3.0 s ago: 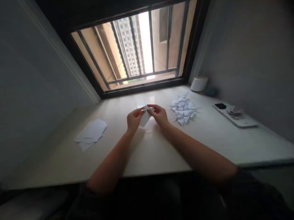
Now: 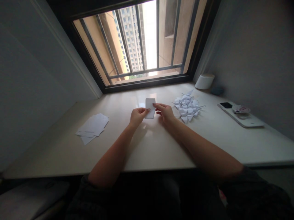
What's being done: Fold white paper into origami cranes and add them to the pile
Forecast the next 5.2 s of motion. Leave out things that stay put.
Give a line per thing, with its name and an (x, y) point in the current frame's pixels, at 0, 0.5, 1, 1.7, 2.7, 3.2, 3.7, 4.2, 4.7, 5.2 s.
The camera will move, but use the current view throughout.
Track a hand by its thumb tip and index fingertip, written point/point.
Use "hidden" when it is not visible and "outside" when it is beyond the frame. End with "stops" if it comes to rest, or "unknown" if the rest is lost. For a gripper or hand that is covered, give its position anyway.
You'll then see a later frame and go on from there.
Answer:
white origami paper sheet: (150, 108) (149, 108) (152, 110) (148, 107) (137, 109) (138, 109) (140, 109) (145, 109) (148, 107) (149, 107)
left hand: (151, 109)/(150, 111) (150, 108)/(148, 111) (153, 111)/(149, 114) (148, 107)/(146, 112) (139, 101)/(137, 103) (138, 102)/(136, 103) (139, 102)/(138, 103) (145, 103)/(146, 106) (149, 107)/(147, 104) (150, 107)/(150, 105)
right hand: (154, 104)/(154, 105) (157, 99)/(156, 102) (157, 101)/(158, 104) (151, 105)/(151, 108) (146, 112)/(147, 116) (149, 107)/(148, 110) (151, 107)/(149, 110) (143, 118)/(144, 107) (148, 108)/(147, 110) (149, 107)/(150, 109)

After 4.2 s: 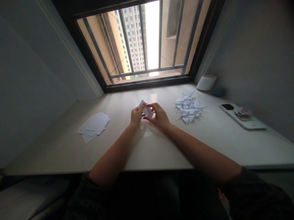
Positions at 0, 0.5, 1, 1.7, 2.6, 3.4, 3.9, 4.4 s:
white origami paper sheet: (146, 109) (149, 107) (150, 107) (151, 106) (148, 104) (151, 99) (149, 101) (150, 105)
left hand: (146, 103)/(147, 106) (150, 107)/(148, 104) (151, 107)/(151, 105) (146, 105)/(146, 109) (141, 105)/(141, 105) (142, 100)/(143, 100) (142, 102)/(143, 106) (146, 107)/(139, 103)
right hand: (144, 117)/(145, 106) (149, 108)/(148, 110) (150, 107)/(151, 109) (158, 102)/(159, 104) (159, 105)/(155, 101) (158, 100)/(158, 105) (156, 102)/(156, 105) (157, 102)/(160, 101)

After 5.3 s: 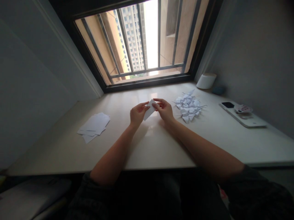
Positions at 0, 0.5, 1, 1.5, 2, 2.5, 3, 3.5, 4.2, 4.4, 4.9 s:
white origami paper sheet: (150, 109) (149, 109) (149, 109) (150, 109) (151, 108) (150, 106) (150, 105) (148, 106) (150, 101) stops
left hand: (150, 107)/(149, 103) (150, 107)/(148, 102) (150, 107)/(149, 102) (150, 107)/(148, 102) (150, 107)/(148, 103) (147, 105)/(145, 101) (148, 105)/(145, 102) (145, 104)/(143, 102) (149, 106)/(141, 100) (150, 107)/(146, 104) (150, 106)/(146, 104)
right hand: (153, 104)/(153, 100) (153, 104)/(153, 100) (153, 104)/(153, 100) (153, 104)/(153, 100) (156, 103)/(155, 99) (150, 106)/(151, 110) (149, 107)/(153, 112) (149, 107)/(150, 110) (151, 105)/(153, 110) stops

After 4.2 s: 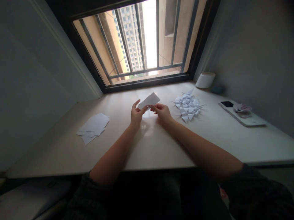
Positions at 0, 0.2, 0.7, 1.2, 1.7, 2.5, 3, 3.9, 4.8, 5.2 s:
left hand: (148, 106)/(140, 100) (149, 107)/(145, 104) (149, 106)/(145, 104) (151, 106)/(147, 105) (152, 107)/(148, 105) (148, 106)/(144, 105) (148, 106)/(144, 105) (145, 105)/(138, 101) (147, 105)/(147, 106) (139, 101)/(139, 102)
right hand: (150, 105)/(153, 110) (151, 105)/(152, 109) (151, 104)/(152, 108) (153, 103)/(153, 108) (156, 101)/(156, 105) (150, 105)/(153, 109) (156, 102)/(153, 108) (148, 111)/(149, 111) (148, 108)/(149, 110) (146, 110)/(147, 112)

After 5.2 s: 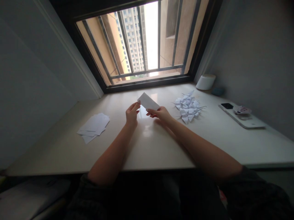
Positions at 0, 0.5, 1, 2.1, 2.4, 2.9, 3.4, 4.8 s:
white origami paper sheet: (148, 103) (145, 108) (149, 104) (145, 110) (149, 106) (147, 107) (147, 106) (149, 108)
left hand: (139, 102)/(139, 103) (135, 101)/(136, 106) (136, 101)/(139, 103) (138, 101)/(139, 107) (142, 103)/(141, 103) (150, 106)/(150, 105) (147, 107)/(149, 107) (141, 112)/(147, 102)
right hand: (147, 110)/(147, 113) (144, 114)/(146, 116) (147, 110)/(148, 112) (147, 109)/(147, 111) (151, 105)/(151, 106) (149, 108)/(151, 111) (150, 106)/(150, 108) (154, 104)/(154, 100)

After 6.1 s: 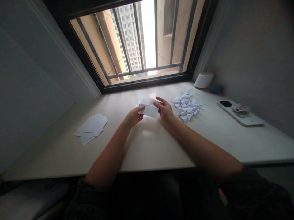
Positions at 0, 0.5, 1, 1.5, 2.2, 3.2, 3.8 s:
left hand: (146, 107)/(145, 108) (142, 105)/(142, 105) (143, 106)/(142, 105) (142, 104)/(141, 106) (142, 105)/(135, 99) (143, 107)/(143, 106) (147, 107)/(145, 106)
right hand: (154, 103)/(156, 98) (153, 101)/(154, 99) (150, 105)/(152, 99) (150, 107)/(150, 100) (149, 107)/(150, 100) stops

